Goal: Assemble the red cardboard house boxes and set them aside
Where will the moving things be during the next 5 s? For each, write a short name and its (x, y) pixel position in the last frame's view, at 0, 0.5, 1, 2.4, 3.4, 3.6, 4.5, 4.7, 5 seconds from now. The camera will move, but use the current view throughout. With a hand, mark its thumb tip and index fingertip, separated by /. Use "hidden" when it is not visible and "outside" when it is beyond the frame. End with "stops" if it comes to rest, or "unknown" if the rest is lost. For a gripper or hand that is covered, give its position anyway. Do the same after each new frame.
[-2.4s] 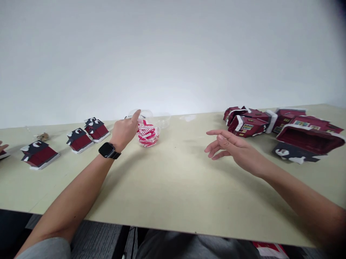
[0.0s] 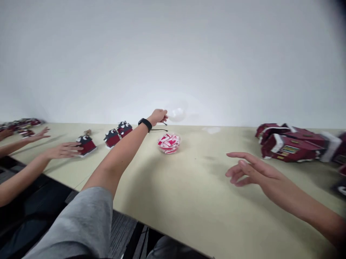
clear plastic bowl: (176, 114) (131, 128) (75, 145) hidden hidden hidden hidden hidden hidden
red cardboard house box: (290, 147) (290, 147) (290, 147) (282, 143) (245, 151) (242, 155) (252, 165) (247, 168) (234, 167)
small red-and-white striped piece: hidden hidden hidden hidden hidden (169, 128) (198, 157) (201, 160) (210, 169)
right hand: (237, 159)/(226, 158) (232, 162)/(223, 159) (231, 161)/(223, 159) (292, 147)/(292, 136) (247, 156)/(242, 141) (243, 158)/(242, 139) (244, 152)/(252, 140) (242, 165)/(246, 141) (237, 169)/(232, 159)

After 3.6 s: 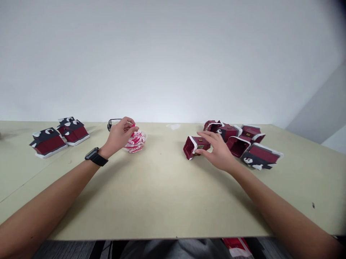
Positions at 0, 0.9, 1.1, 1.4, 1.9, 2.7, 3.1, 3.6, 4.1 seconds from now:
red cardboard house box: (196, 147) (202, 154) (199, 157) (191, 157) (181, 170) (181, 171) (181, 169) (188, 153) (187, 155)
small red-and-white striped piece: (134, 126) (163, 153) (165, 155) (173, 162) (179, 166) (182, 166) (183, 162) (189, 151) (189, 154)
left hand: (137, 127)/(135, 125) (165, 154)/(167, 152) (167, 158)/(168, 157) (172, 162)/(180, 161) (175, 163)/(184, 166) (175, 166)/(183, 170) (173, 165)/(186, 166) (181, 148)/(191, 153) (182, 150)/(189, 152)
right hand: (196, 149)/(196, 134) (197, 144)/(202, 134) (195, 154)/(198, 135) (193, 158)/(189, 151) (182, 170)/(178, 163) (182, 172)/(179, 165) (183, 169)/(177, 160) (188, 155)/(186, 147) (186, 155)/(186, 148)

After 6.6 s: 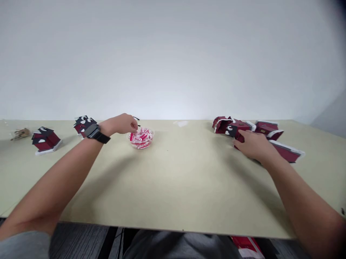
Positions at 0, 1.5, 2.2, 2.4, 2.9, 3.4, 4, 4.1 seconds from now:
red cardboard house box: (240, 135) (227, 140) (226, 139) (227, 140) (227, 141) (222, 142) (212, 148) (211, 150)
left hand: (137, 131)/(137, 130) (133, 141)/(129, 137) (135, 140)/(131, 139) (135, 140)/(131, 139) (135, 143)/(131, 140) (135, 134)/(132, 132) (164, 131)/(167, 130) (170, 135)/(174, 134)
right hand: (235, 139)/(238, 138) (209, 156)/(208, 144) (210, 158)/(205, 144) (210, 159)/(204, 142) (209, 159)/(205, 140) (228, 141)/(226, 126) (208, 145)/(213, 133) (209, 149)/(212, 132)

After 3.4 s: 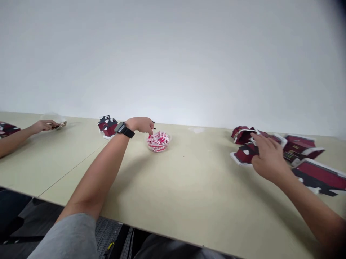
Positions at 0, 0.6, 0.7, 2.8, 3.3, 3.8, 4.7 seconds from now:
red cardboard house box: (247, 153) (234, 159) (234, 161) (222, 147) (222, 147) (220, 152) (222, 156)
small red-and-white striped piece: hidden (185, 134) (191, 138) (201, 144) (201, 145) (204, 151) (210, 155)
left hand: (153, 135)/(150, 134) (185, 135)/(188, 134) (192, 139)/(196, 139) (208, 148)/(203, 145) (208, 150)/(203, 147) (211, 148)/(206, 148) (219, 151)/(208, 155)
right hand: (253, 152)/(251, 136) (231, 154)/(236, 142) (232, 159)/(234, 141) unknown

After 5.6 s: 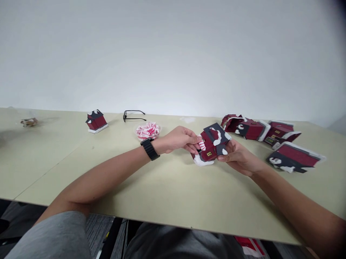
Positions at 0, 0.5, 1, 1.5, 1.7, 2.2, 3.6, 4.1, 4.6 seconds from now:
red cardboard house box: (211, 144) (212, 144) (211, 144) (208, 147) (208, 148) (204, 150) (131, 168) (70, 134) (55, 129)
red cardboard house box: (295, 158) (295, 158) (295, 158) (295, 158) (295, 158) (295, 158) (295, 158) (295, 158) (251, 152)
left hand: (205, 139)/(200, 146) (208, 139)/(202, 145) (209, 139)/(201, 146) (208, 141)/(200, 149) (206, 143)/(198, 151) (205, 147)/(193, 151) (135, 164)/(139, 150) (92, 127)/(83, 115) (152, 131)/(151, 129)
right hand: (215, 159)/(210, 136) (214, 159)/(208, 132) (213, 159)/(209, 129) (209, 160)/(206, 132) (208, 162)/(204, 133) (207, 163)/(202, 137) (209, 153)/(200, 144) (278, 127)/(279, 125) (251, 154)/(249, 140)

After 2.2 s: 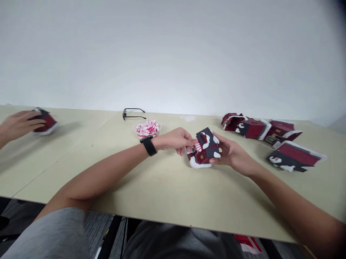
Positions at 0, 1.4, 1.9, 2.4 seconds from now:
red cardboard house box: (204, 148) (130, 166) (69, 132) (53, 126)
red cardboard house box: (295, 157) (295, 157) (295, 157) (251, 150)
left hand: (205, 145)/(193, 149) (135, 162)/(139, 148) (91, 125)/(82, 113) (152, 129)/(151, 127)
right hand: (207, 162)/(202, 135) (209, 151)/(200, 143) (280, 125)/(280, 123) (251, 153)/(249, 139)

